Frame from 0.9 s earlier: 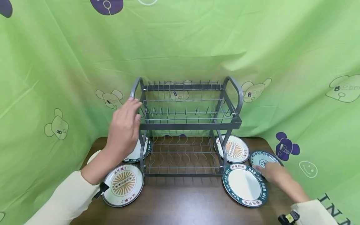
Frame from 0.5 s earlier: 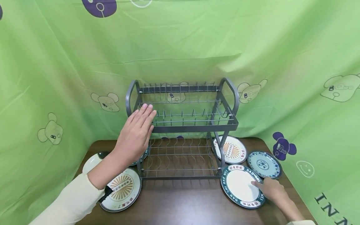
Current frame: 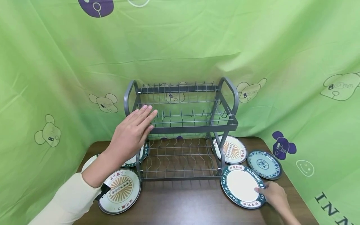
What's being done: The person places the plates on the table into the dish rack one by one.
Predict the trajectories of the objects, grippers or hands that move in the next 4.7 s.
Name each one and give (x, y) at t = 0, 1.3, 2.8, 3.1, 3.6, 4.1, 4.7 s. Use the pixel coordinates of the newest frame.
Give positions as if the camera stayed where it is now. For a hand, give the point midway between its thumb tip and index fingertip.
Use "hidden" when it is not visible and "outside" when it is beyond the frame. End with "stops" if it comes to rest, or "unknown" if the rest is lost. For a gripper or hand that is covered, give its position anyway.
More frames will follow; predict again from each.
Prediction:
white plate with teal lettered rim: (243, 186) (247, 177) (265, 138) (268, 131) (272, 121) (276, 110) (285, 95)
right hand: (268, 188) (273, 180) (295, 147) (297, 142) (303, 134) (306, 125) (314, 110)

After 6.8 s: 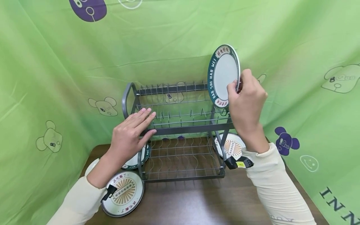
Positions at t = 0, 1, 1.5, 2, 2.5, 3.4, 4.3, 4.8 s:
white plate with teal lettered rim: (224, 76) (221, 85) stops
left hand: (165, 122) (165, 122) (165, 122) (165, 122) (165, 122) (149, 129) (117, 187) (115, 192)
right hand: (247, 81) (244, 84) (244, 83) (239, 87) (239, 116) (237, 119) stops

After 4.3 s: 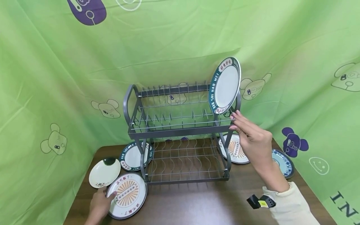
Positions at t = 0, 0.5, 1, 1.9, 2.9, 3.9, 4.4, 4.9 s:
white plate with orange sunburst: (127, 195) (127, 195) (126, 196) (120, 195) (110, 167) (124, 148) (129, 138) (145, 134)
left hand: (120, 189) (119, 194) (117, 195) (110, 195) (101, 170) (111, 149) (116, 141) (131, 138)

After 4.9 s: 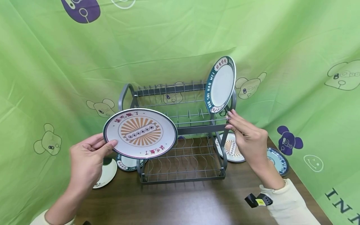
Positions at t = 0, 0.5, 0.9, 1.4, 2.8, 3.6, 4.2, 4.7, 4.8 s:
white plate with orange sunburst: (140, 133) (153, 132) (164, 132) (174, 128) (193, 124) (224, 61) (216, 65) (208, 81) (208, 84)
left hand: (126, 137) (137, 135) (147, 134) (156, 131) (163, 118) (167, 122) stops
right hand: (236, 121) (236, 121) (236, 120) (241, 121) (230, 128) (251, 77) (236, 69) (226, 83) (226, 86)

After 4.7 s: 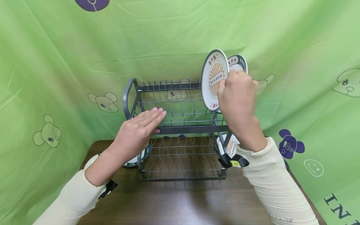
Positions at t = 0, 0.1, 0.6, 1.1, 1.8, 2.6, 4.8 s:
right hand: (237, 83) (237, 86) (239, 80) (237, 86) (268, 129) (255, 159) unknown

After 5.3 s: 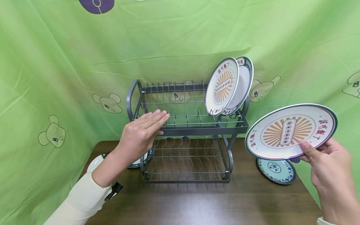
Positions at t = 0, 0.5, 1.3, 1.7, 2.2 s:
white plate with orange sunburst: hidden hidden (241, 136) (224, 138) (219, 118)

